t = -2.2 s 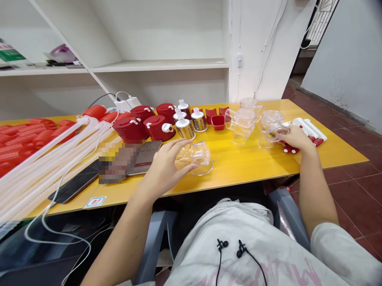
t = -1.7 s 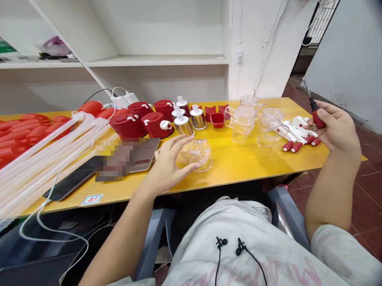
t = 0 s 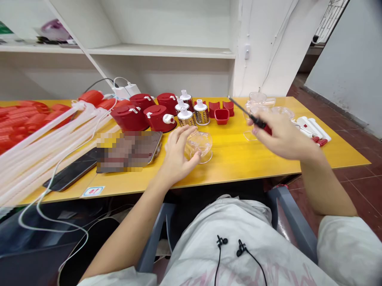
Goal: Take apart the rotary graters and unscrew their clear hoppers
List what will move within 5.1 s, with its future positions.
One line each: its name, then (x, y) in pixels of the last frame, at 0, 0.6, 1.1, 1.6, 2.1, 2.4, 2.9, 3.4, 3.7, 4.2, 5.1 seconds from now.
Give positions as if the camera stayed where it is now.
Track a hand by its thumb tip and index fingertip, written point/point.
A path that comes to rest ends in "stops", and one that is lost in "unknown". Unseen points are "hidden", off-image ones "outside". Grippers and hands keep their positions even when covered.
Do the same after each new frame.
red and black screwdriver: (243, 128) (230, 154) (231, 151) (233, 146) (241, 140) (242, 142) (241, 139) (241, 143) (241, 143) (241, 142) (241, 140)
clear plastic grater hopper: (198, 147) (197, 148) (196, 148) (200, 149) (204, 153) (203, 157) stops
left hand: (199, 152)/(197, 130) (202, 148)/(198, 133) (205, 148)/(199, 134) (213, 155)/(201, 132) (213, 160)/(202, 137) (213, 164)/(202, 142) (216, 164)/(208, 142) (216, 166)/(208, 143) (216, 166)/(208, 142) stops

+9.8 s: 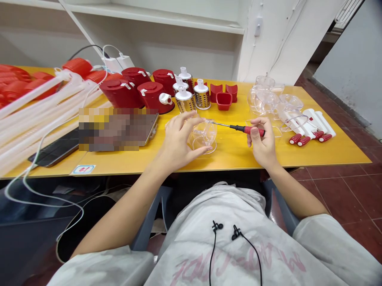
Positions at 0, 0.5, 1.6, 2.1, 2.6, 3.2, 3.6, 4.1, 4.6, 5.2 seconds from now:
red and black screwdriver: (239, 128) (239, 128) (239, 128) (240, 127) (239, 128) (239, 129) (239, 128) (240, 127) (243, 128) (256, 131)
left hand: (212, 148)/(204, 121) (212, 148)/(203, 121) (211, 148)/(204, 121) (212, 148)/(204, 121) (211, 148)/(204, 121) (212, 148)/(204, 121) (212, 148)/(204, 121) (212, 148)/(204, 120) (211, 148)/(204, 121) (218, 136)/(213, 115)
right hand: (249, 127)/(250, 126) (247, 128)/(249, 124) (243, 132)/(253, 123) (242, 132)/(253, 122) (240, 133)/(252, 122) (240, 133)/(252, 126) (245, 130)/(252, 124) (245, 131)/(251, 125) (248, 133)/(255, 126) (264, 138)/(273, 131)

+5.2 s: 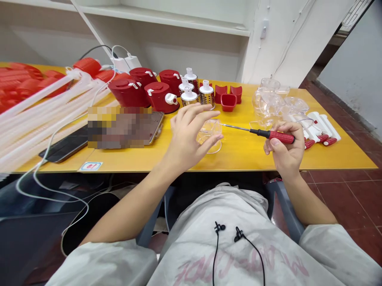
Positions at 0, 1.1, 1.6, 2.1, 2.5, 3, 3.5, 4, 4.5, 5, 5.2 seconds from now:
red and black screwdriver: (261, 133) (260, 136) (252, 138) (245, 137) (245, 138) stops
right hand: (269, 140)/(278, 133) (267, 142)/(273, 138) (258, 142)/(264, 138) (251, 141)/(257, 137) (250, 140)/(259, 137) (262, 133)/(257, 136) (254, 140)/(260, 132) (254, 140)/(263, 131) (254, 138)/(265, 129) (253, 138)/(264, 129) (256, 135)/(261, 130)

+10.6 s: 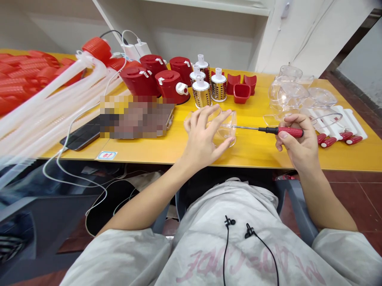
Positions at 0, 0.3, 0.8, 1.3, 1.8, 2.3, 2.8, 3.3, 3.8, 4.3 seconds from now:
red and black screwdriver: (270, 130) (274, 130) (279, 131) (282, 128) (281, 126) (274, 127) (269, 130) (273, 128) (269, 129) (260, 137)
clear plastic grater hopper: (221, 128) (221, 128) (222, 126) (222, 126) (222, 126) (225, 115) (224, 126) (224, 125) (225, 121) (227, 126)
left hand: (232, 137)/(230, 113) (232, 138)/(230, 114) (234, 127)/(230, 130) (234, 89)/(239, 87) (239, 99)/(239, 95) (223, 127)/(231, 107) (221, 141)/(226, 121) (234, 116)/(227, 111) (221, 125)/(214, 126) (221, 132)/(215, 136)
right hand: (275, 133)/(285, 123) (281, 133)/(289, 123) (288, 134)/(297, 123) (290, 132)/(298, 123) (287, 130)/(296, 123) (277, 130)/(276, 124) (273, 132)/(269, 128) (278, 130)/(274, 126) (273, 132)/(270, 128) (266, 138)/(262, 136)

